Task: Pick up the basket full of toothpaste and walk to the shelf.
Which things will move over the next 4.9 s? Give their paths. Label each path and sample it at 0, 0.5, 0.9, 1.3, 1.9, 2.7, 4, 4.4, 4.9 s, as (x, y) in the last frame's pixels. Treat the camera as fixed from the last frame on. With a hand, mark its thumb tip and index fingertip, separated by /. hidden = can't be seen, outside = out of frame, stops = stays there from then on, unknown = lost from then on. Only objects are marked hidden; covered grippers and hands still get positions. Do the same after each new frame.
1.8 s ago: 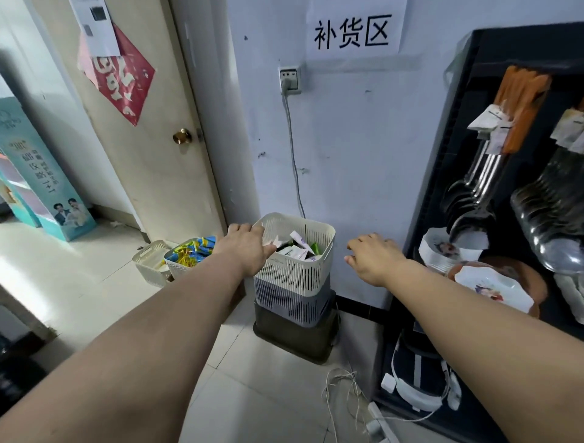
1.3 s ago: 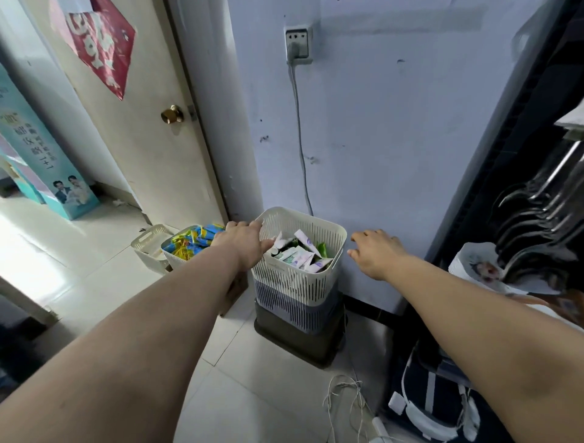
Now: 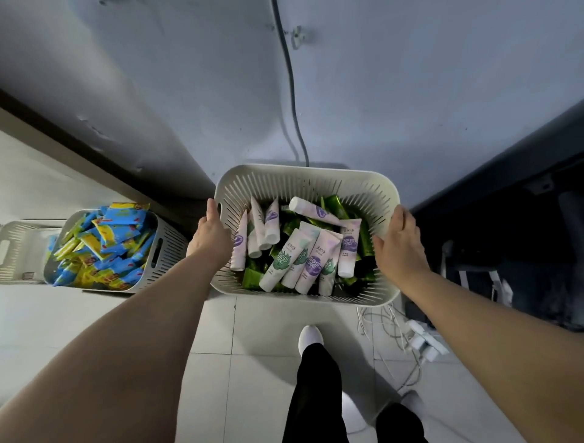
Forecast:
white slotted plastic basket: (306, 235) (304, 244) (312, 302) (359, 428) outside outside hidden hidden hidden
left hand: (222, 233)/(210, 198) (226, 228)/(213, 202) (232, 313)/(203, 294) outside outside unknown
right hand: (375, 234)/(402, 203) (377, 241)/(400, 213) (396, 289)/(414, 251) (442, 399)/(445, 340) outside unknown

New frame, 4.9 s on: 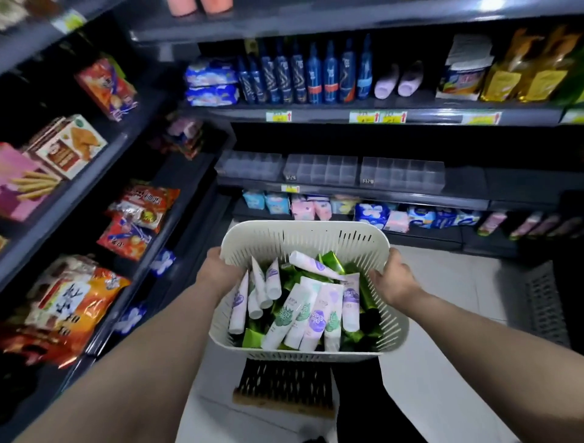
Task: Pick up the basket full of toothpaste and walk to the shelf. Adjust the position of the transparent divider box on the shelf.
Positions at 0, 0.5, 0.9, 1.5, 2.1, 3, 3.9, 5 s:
white slotted plastic basket: (308, 291) (324, 225) (312, 228) (305, 233) stops
transparent divider box: (320, 170) (320, 170) (320, 170) (320, 170) (320, 170) (321, 170) (336, 169) (341, 171)
left hand: (244, 266)/(225, 253) (281, 199)/(266, 194) (274, 202)/(262, 196) (275, 215)/(269, 212) (279, 222)/(275, 215) (289, 188)/(297, 175) (318, 177)/(309, 166) (269, 183)/(276, 167)
right hand: (371, 269)/(386, 259) (368, 205)/(384, 196) (348, 209)/(367, 201) (331, 222)/(345, 215) (327, 228)/(334, 217) (320, 192)/(319, 177) (340, 187)/(346, 172) (299, 183)/(298, 167)

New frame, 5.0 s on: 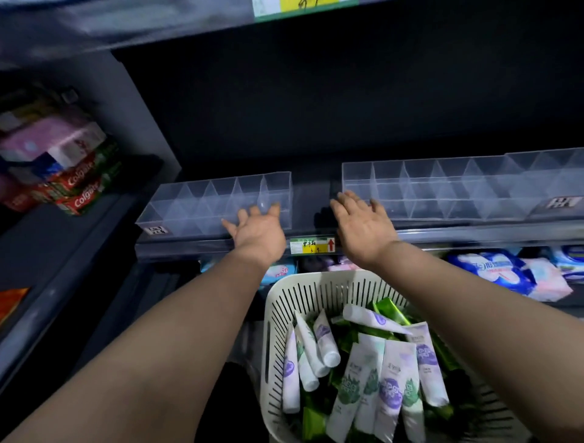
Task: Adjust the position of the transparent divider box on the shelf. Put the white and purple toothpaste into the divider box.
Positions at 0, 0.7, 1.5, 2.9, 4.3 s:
transparent divider box: (217, 205) (263, 204) stops
white and purple tube: (375, 319) (375, 319) (385, 325) (364, 315) (322, 162)
white and purple tube: (427, 363) (427, 363) (428, 364) (412, 324) (388, 202)
left hand: (263, 240)/(273, 199) (285, 241)/(302, 202) (373, 305)/(370, 305) (357, 318)/(347, 321) (323, 167)/(312, 152)
right hand: (343, 228)/(333, 192) (367, 234)/(363, 190) (440, 321)/(424, 300) (414, 329)/(420, 301) (392, 192)/(398, 174)

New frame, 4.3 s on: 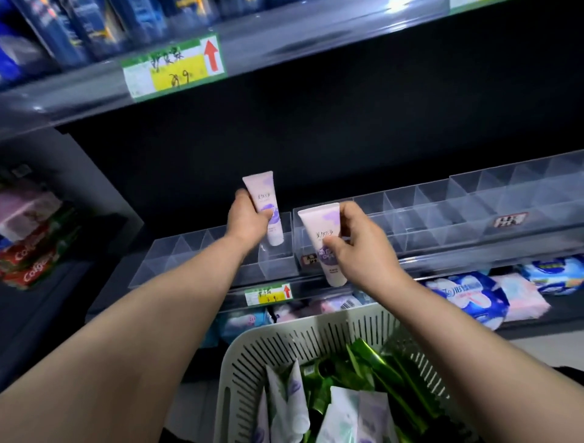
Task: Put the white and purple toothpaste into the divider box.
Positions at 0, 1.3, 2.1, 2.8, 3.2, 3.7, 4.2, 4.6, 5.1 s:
white and purple tube: (327, 245) (318, 250) (255, 227) (263, 241) stops
white and purple tube: (297, 396) (297, 396) (297, 396) (297, 396) (297, 396) (297, 396) (296, 396) (301, 404) (321, 402)
white and purple tube: (372, 420) (372, 420) (372, 420) (372, 420) (372, 420) (372, 420) outside (357, 401) (350, 387)
left hand: (269, 211)/(256, 199) (273, 206)/(266, 195) (236, 257)/(243, 242) (228, 261)/(234, 247) (265, 285)/(274, 279) (300, 363)/(315, 362) (281, 366)/(289, 364) (290, 387)/(293, 383) (314, 388)/(309, 389)
right hand: (326, 236)/(328, 217) (319, 241)/(322, 223) (264, 215)/(263, 190) (270, 224)/(265, 200) (305, 279)/(295, 254) (374, 413)/(370, 384) (367, 407)/(352, 383) (345, 377)/(346, 362) (335, 365)/(335, 352)

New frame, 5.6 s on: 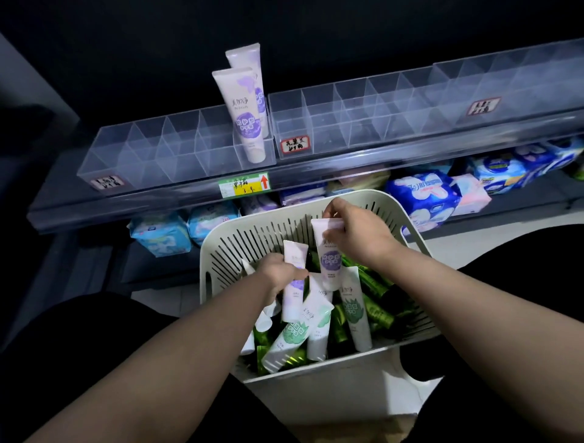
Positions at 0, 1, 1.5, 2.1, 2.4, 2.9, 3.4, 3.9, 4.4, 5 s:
white and purple tube: (294, 280) (198, 72) (201, 101) (194, 82) stops
white and purple tube: (329, 254) (291, 183) (286, 181) (179, 87) (192, 119) (196, 124) stops
white and green tube: (297, 332) (297, 332) (297, 332) (297, 332) (297, 332) (297, 332) (297, 332) (297, 332) (294, 331) (259, 254)
white and green tube: (355, 309) (355, 309) (355, 309) (355, 309) (355, 309) (355, 309) (355, 309) (353, 307) (340, 269) (314, 229)
left hand: (306, 274)/(299, 270) (190, 55)/(180, 41) (189, 88)/(172, 68) (134, 148)/(152, 125) (143, 151)/(156, 127) (151, 148)/(159, 124) (203, 166)/(214, 158) (275, 258)/(284, 254) (320, 310)/(304, 289) (259, 229)/(253, 225)
right hand: (326, 231)/(327, 220) (287, 165)/(279, 154) (282, 165)/(280, 150) (178, 54)/(169, 30) (185, 88)/(183, 73) (179, 81)/(173, 63) (253, 151)/(244, 143) (345, 272)/(343, 257) (347, 237)/(338, 229) (318, 204)/(305, 198)

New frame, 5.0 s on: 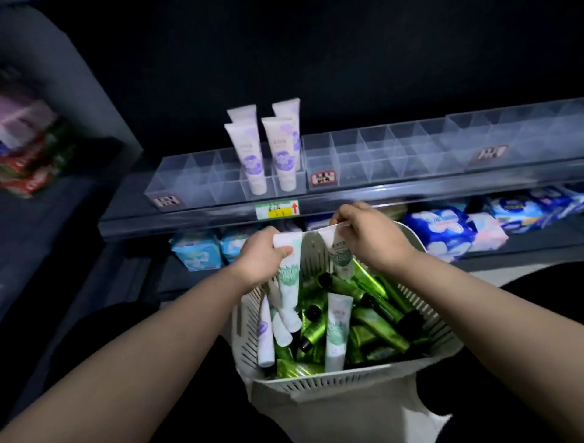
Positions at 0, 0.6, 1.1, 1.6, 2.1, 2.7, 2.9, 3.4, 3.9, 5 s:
white and green tube: (288, 269) (188, 128) (224, 146) (218, 140) stops
white and green tube: (339, 250) (260, 195) (273, 195) (265, 195) (213, 152) (221, 163) (217, 158) stops
white and green tube: (338, 332) (338, 332) (338, 332) (338, 332) (338, 332) (338, 332) (338, 332) (338, 332) (338, 332) (333, 286)
left hand: (290, 247)/(285, 244) (170, 110)/(167, 106) (211, 123)/(214, 120) (198, 137)/(188, 117) (167, 183)/(188, 173) (171, 187)/(191, 180) (177, 186)/(197, 178) (220, 197)/(236, 192) (273, 242)/(284, 241) (285, 285)/(278, 279)
right hand: (343, 228)/(332, 223) (263, 166)/(253, 161) (273, 168)/(264, 164) (264, 166)/(256, 164) (208, 114)/(203, 109) (218, 131)/(214, 129) (216, 128)/(211, 117) (267, 196)/(258, 187) (320, 265)/(311, 259) (328, 277)/(326, 265)

